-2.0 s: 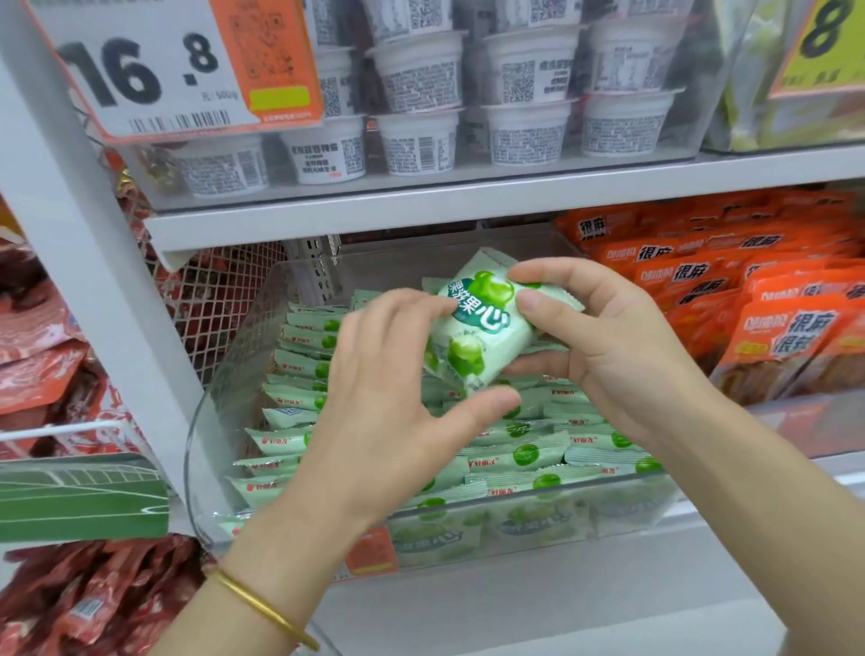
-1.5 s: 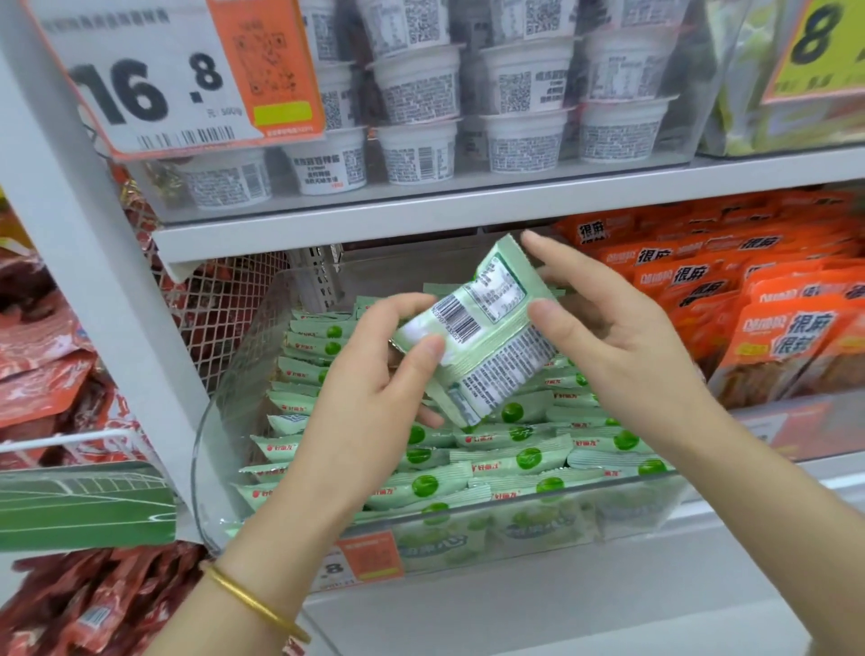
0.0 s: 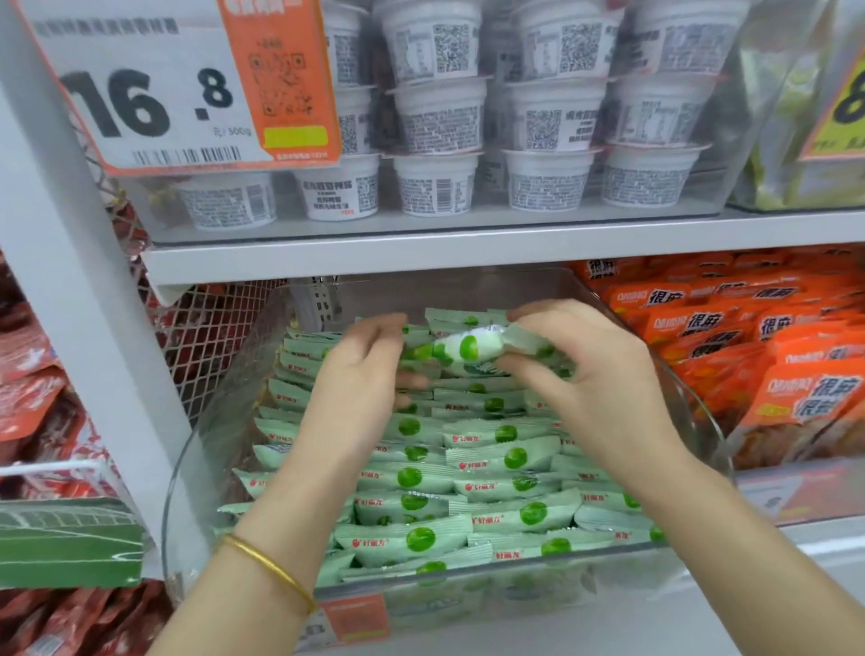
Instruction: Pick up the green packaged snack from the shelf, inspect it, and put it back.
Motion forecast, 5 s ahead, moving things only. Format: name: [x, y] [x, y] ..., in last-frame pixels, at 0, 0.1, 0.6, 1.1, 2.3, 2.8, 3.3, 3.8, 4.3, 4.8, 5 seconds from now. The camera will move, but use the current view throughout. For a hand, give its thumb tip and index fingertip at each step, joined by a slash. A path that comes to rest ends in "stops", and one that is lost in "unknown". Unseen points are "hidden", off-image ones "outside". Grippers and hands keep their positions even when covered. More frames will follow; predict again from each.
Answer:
green fruit gummy packet: [476, 348] [479, 341] [481, 347] [463, 371] hidden hidden hidden hidden hidden hidden hidden
green fruit gummy packet: hidden hidden hidden hidden [488, 368] [486, 407] [511, 392] [514, 381] [514, 396] [515, 395] [497, 389]
left hand: [392, 329]/[416, 309] [383, 343]/[404, 314] [427, 388]/[418, 361] [413, 375]/[414, 334] [464, 370]/[466, 323] [458, 402]/[476, 382] [482, 435]/[481, 347] [512, 452]/[478, 371] [475, 393]/[485, 330] [494, 425]/[491, 331] [464, 389]/[446, 338]
right hand: [498, 357]/[500, 338] [500, 342]/[510, 323] [483, 330]/[496, 319] [456, 363]/[468, 370] [520, 335]/[510, 330] [529, 369]/[504, 338] [551, 365]/[533, 331] [554, 371]/[532, 343] [532, 384]/[529, 326] [554, 385]/[539, 327] [552, 362]/[533, 331]

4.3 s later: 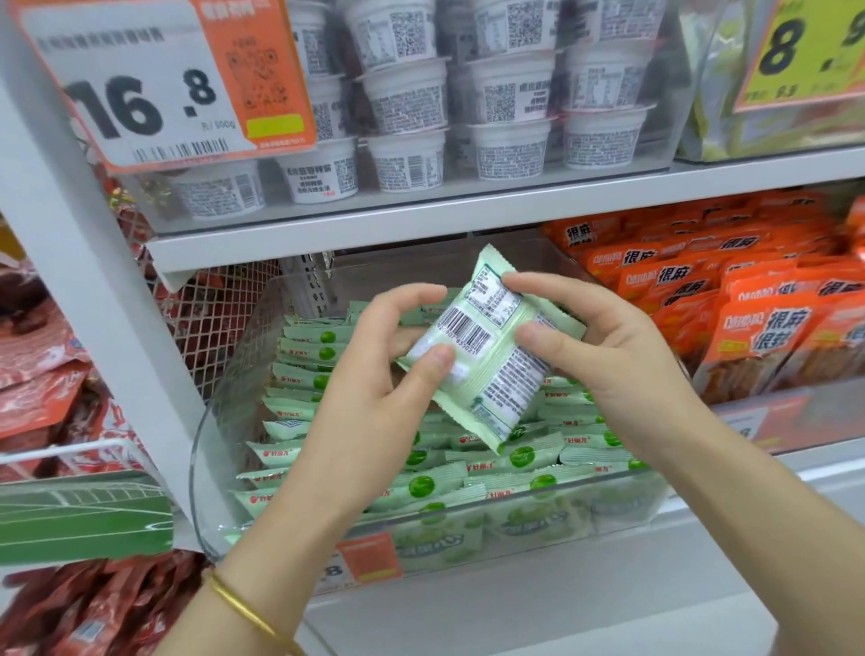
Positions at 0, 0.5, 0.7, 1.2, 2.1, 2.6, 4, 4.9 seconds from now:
green fruit gummy packet: [492, 348] [492, 346] [478, 345] [471, 335] [460, 319] hidden hidden hidden
green fruit gummy packet: hidden hidden hidden hidden hidden [461, 317] [462, 360] [501, 362]
left hand: [457, 347]/[459, 289] [475, 375]/[465, 289] [448, 347]/[428, 302] [412, 315]/[418, 316] [424, 343]/[404, 310] [438, 336]/[426, 308] [440, 353]/[446, 318] [506, 427]/[456, 291]
right hand: [508, 336]/[503, 285] [527, 335]/[512, 285] [526, 316]/[507, 290] [511, 333]/[499, 310] [454, 315]/[453, 302] [463, 303]/[458, 306] [500, 336]/[477, 284] [525, 326]/[503, 303]

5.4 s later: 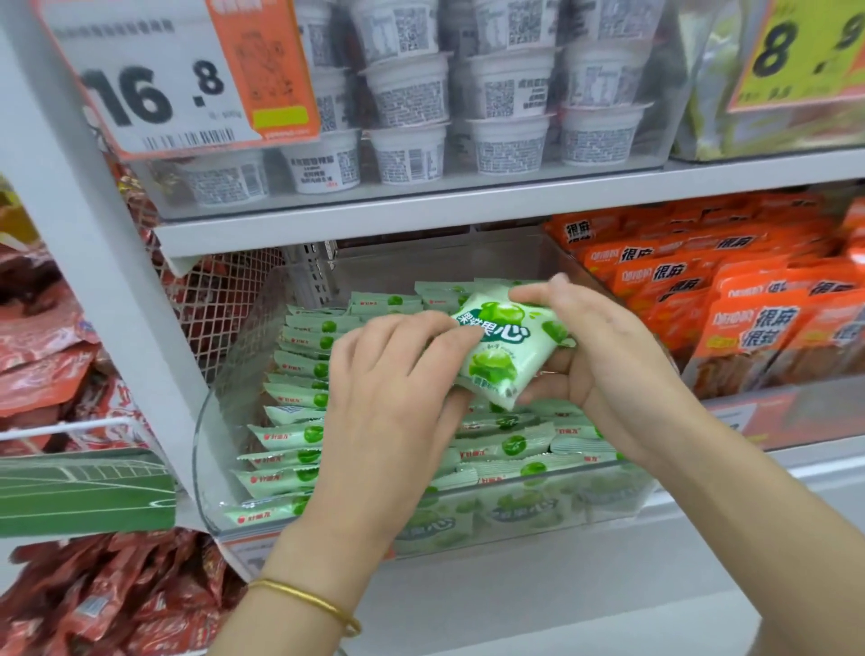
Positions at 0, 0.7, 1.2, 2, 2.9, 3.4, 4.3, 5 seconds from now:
green fruit gummy packet: [503, 341] [478, 334] [477, 343] [461, 275] [452, 310] hidden hidden hidden
green fruit gummy packet: hidden hidden hidden hidden hidden [454, 303] [460, 295] [489, 356]
left hand: [467, 382]/[471, 328] [478, 357]/[442, 305] [426, 337]/[400, 316] [427, 330]/[417, 300] [424, 319]/[408, 290] [441, 323]/[433, 293] [454, 323]/[426, 271] [490, 413]/[477, 335]
right hand: [555, 284]/[504, 296] [514, 326]/[515, 259] [550, 321]/[511, 291] [475, 273]/[494, 263] [444, 302]/[447, 295] [446, 314]/[453, 313] [481, 276]/[485, 276] [514, 317]/[488, 286]

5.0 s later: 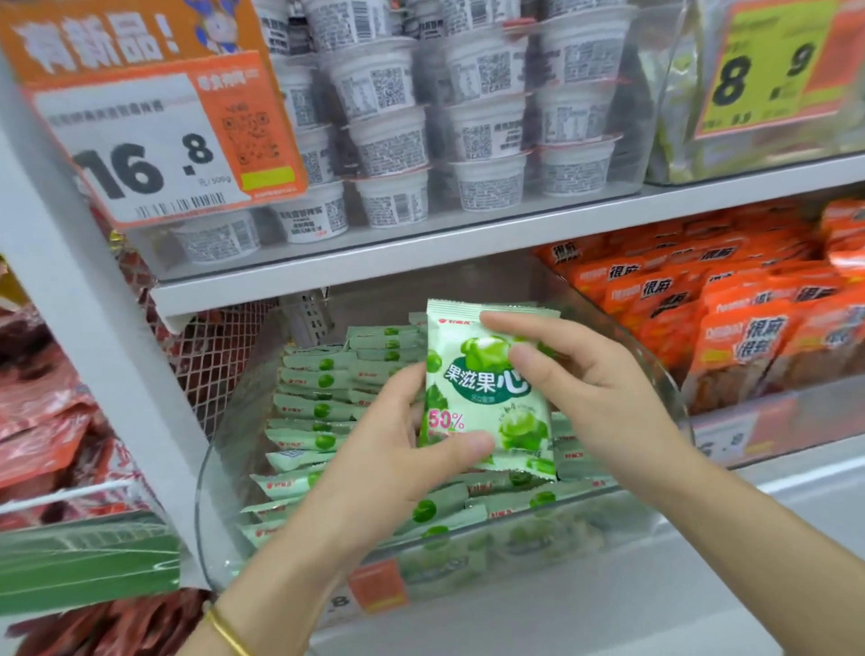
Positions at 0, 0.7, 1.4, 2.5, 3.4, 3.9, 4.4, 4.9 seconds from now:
green fruit gummy packet: [488, 390] [497, 369] [469, 358] [470, 360] [445, 327] hidden hidden hidden
left hand: [495, 448]/[475, 367] [476, 403]/[466, 318] [477, 365]/[515, 352] [418, 332]/[428, 315] [432, 359]/[410, 326] [433, 359]/[410, 325] [430, 358]/[408, 323] [450, 348]/[402, 290]
right hand: [510, 350]/[481, 320] [523, 344]/[515, 315] [515, 349]/[514, 282] [492, 370]/[474, 328] [440, 320]/[462, 319] [438, 316]/[441, 317] [440, 309]/[443, 311] [457, 300]/[459, 295]

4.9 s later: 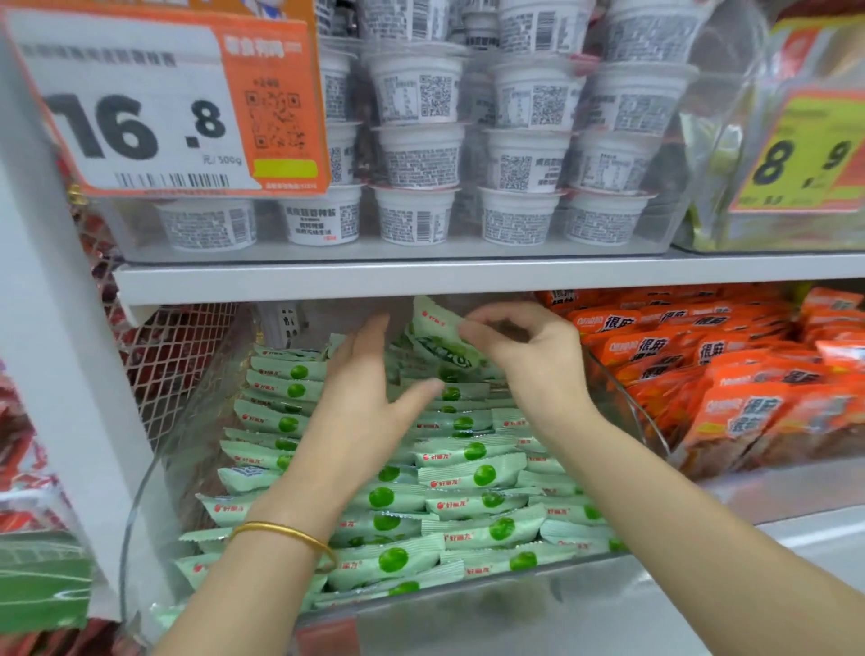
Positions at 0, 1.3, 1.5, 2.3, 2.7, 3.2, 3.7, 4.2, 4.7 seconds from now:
green fruit gummy packet: [450, 341] [501, 407] [496, 409] [488, 432] [489, 435] [464, 404] [462, 358] [449, 322] [434, 332]
left hand: [443, 379]/[399, 308] [541, 482]/[481, 351] [528, 483]/[486, 345] [481, 443]/[493, 350] [509, 495]/[506, 366] [428, 378]/[426, 348] [395, 343]/[391, 329] [405, 372]/[389, 341] [408, 371]/[389, 342]
right hand: [459, 330]/[464, 326] [537, 380]/[550, 388] [565, 359]/[531, 361] [526, 389]/[510, 357] [530, 385]/[521, 363] [537, 415]/[508, 366] [482, 354]/[487, 327] [452, 329]/[464, 308] [424, 336]/[416, 301]

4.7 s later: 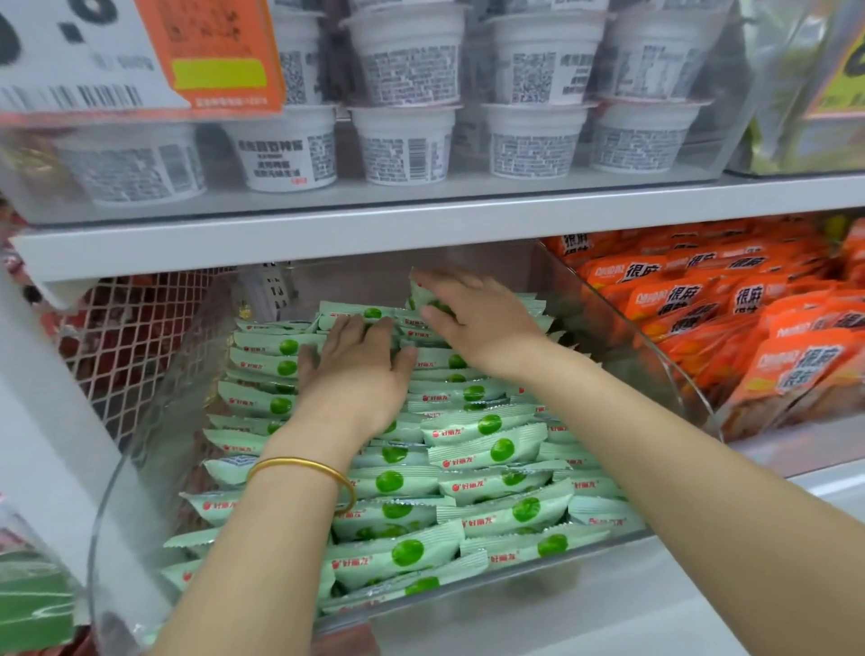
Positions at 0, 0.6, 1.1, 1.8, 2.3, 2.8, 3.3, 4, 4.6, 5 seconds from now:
green fruit gummy packet: hidden hidden [637, 548] [650, 548] [711, 466] [676, 419] [585, 410] [572, 398] [623, 397] [613, 384]
left hand: [409, 339]/[386, 308] [393, 343]/[381, 316] [438, 368]/[418, 326] [547, 435]/[517, 371] [649, 397]/[642, 360] [613, 416]/[639, 383] [526, 422]/[514, 313] [645, 479]/[605, 366] [644, 498]/[628, 310] [554, 403]/[524, 320]
right hand: [424, 299]/[413, 260] [394, 325]/[396, 296] [599, 391]/[552, 363] [601, 490]/[594, 478] [713, 384]/[698, 395] [701, 358]/[715, 263] [614, 360]/[647, 265] [675, 356]/[614, 326] [646, 374]/[637, 304] [666, 368]/[654, 328]

